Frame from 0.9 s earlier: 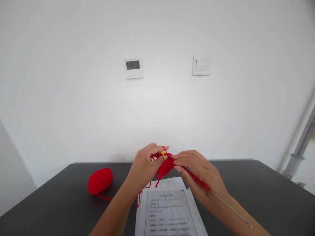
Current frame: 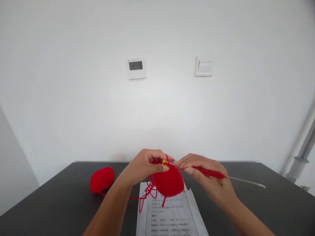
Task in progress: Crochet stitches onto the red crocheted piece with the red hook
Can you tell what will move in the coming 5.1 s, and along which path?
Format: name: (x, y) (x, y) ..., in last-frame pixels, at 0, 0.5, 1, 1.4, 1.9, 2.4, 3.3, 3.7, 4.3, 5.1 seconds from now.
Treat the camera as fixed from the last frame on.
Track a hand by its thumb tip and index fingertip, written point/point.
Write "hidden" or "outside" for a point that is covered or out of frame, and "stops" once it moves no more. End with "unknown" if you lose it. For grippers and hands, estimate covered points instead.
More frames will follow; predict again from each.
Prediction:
red crocheted piece: (168, 180) (167, 177) (163, 182) (162, 184) (168, 181) (171, 177) (171, 178) (165, 185) (159, 182) (151, 182)
red-handled crochet hook: (211, 173) (212, 181) (213, 184) (210, 202) (206, 197) (189, 195) (188, 195) (204, 192) (206, 197) (216, 196)
left hand: (169, 169)/(171, 167) (168, 167)/(171, 164) (169, 167)/(174, 150) (171, 171)/(174, 154) (174, 170)/(178, 148) (179, 165)/(178, 144) (179, 165)/(180, 147) (171, 172)/(177, 152) (170, 173)/(175, 152) (161, 176)/(173, 159)
right hand: (185, 167)/(180, 170) (186, 172)/(177, 174) (189, 179)/(177, 180) (181, 185)/(174, 181) (182, 178)/(174, 177) (174, 173)/(173, 173) (175, 173)/(171, 170) (179, 175)/(176, 175) (181, 182)/(175, 180) (186, 182)/(180, 184)

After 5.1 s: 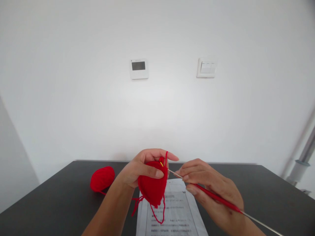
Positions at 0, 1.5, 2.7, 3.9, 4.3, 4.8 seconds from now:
red crocheted piece: (153, 183) (164, 185) (174, 188) (173, 196) (175, 189) (176, 181)
red-handled crochet hook: (219, 199) (214, 200) (221, 187) (225, 180) (219, 193) (214, 195)
left hand: (163, 177)/(174, 160) (176, 178)/(179, 164) (177, 170)/(178, 156) (178, 180)/(181, 168) (175, 174)/(180, 161) (174, 166)/(180, 156)
right hand: (188, 183)/(182, 186) (186, 182)/(181, 182) (190, 175)/(187, 178) (197, 178)/(195, 185) (191, 181)/(189, 188) (187, 177)/(185, 183)

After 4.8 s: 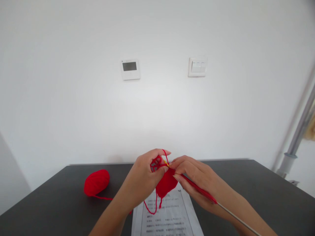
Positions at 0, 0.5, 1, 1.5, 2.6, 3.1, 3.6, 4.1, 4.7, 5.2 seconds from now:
red crocheted piece: (167, 180) (166, 178) (173, 177) (168, 170) (162, 183) (156, 177) (158, 186) (157, 182) (163, 178) (163, 172)
red-handled crochet hook: (202, 191) (199, 192) (198, 198) (189, 191) (202, 185) (204, 179) (204, 183) (204, 208) (205, 205) (203, 195)
left hand: (166, 165)/(171, 155) (166, 163)/(168, 150) (174, 165)/(172, 152) (164, 159)/(168, 147) (162, 170)/(166, 161) (164, 172)/(164, 167) (163, 168)/(164, 169) (167, 169)/(164, 171) (172, 171)/(175, 166) (164, 154)/(168, 161)
right hand: (177, 176)/(175, 182) (176, 176)/(172, 173) (176, 173)/(169, 163) (173, 168)/(168, 167) (178, 175)/(170, 174) (179, 178)/(172, 179) (180, 179)/(171, 176) (174, 187)/(169, 184) (177, 184)/(171, 180) (179, 176)/(172, 175)

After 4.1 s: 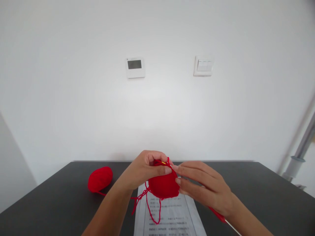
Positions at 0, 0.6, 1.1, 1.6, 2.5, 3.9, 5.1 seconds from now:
red crocheted piece: (163, 182) (169, 178) (169, 172) (170, 174) (159, 182) (163, 183) (162, 181)
red-handled crochet hook: (213, 210) (215, 208) (212, 197) (210, 206) (214, 206) (210, 169) (173, 173)
left hand: (173, 169)/(170, 171) (178, 171)/(181, 166) (170, 154)/(175, 161) (173, 152)/(172, 156) (174, 172)/(176, 158) (174, 176)/(170, 175) (166, 172)/(166, 171)
right hand: (180, 187)/(175, 185) (185, 184)/(178, 181) (187, 177)/(179, 176) (186, 177)/(180, 174) (182, 183)/(177, 181) (188, 170)/(182, 173) (167, 174)/(168, 172)

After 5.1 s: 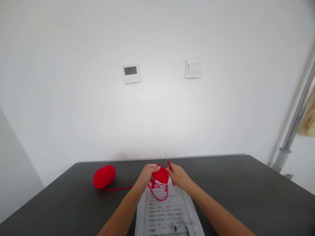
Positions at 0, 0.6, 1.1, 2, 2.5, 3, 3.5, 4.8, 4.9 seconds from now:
red crocheted piece: (160, 175) (166, 189) (169, 183) (174, 172) (163, 182) (167, 194) (165, 186) (167, 185) (171, 182)
red-handled crochet hook: (170, 168) hidden hidden (170, 186) stops
left hand: (163, 168)/(163, 167) (166, 177)/(165, 174) (158, 170)/(158, 167) (155, 171)/(154, 169) (163, 177)/(162, 173) (168, 184)/(168, 181) (163, 177)/(163, 177) (164, 177)/(166, 175) (163, 176)/(165, 174)
right hand: (165, 169)/(165, 167) (165, 183)/(164, 179) (168, 181)/(167, 178) (173, 173)/(173, 169) (166, 179)/(166, 175) (166, 180)/(163, 176) (168, 179)/(166, 175) (172, 175)/(170, 172) (174, 172)/(172, 169)

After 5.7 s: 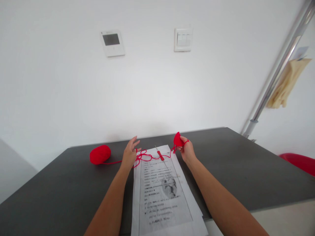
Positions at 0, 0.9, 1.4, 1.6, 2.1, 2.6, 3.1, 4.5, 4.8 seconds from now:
red crocheted piece: hidden (162, 151) (154, 151) (155, 152) (155, 152) (154, 141) (151, 118) (150, 121) (149, 122)
left hand: (138, 150)/(138, 138) (150, 147)/(151, 145) (153, 150)/(154, 149) (154, 150)/(154, 153) (154, 148)/(154, 153) (159, 141)/(157, 139) (156, 116)/(154, 117) (155, 120)/(152, 122) (155, 119)/(152, 122)

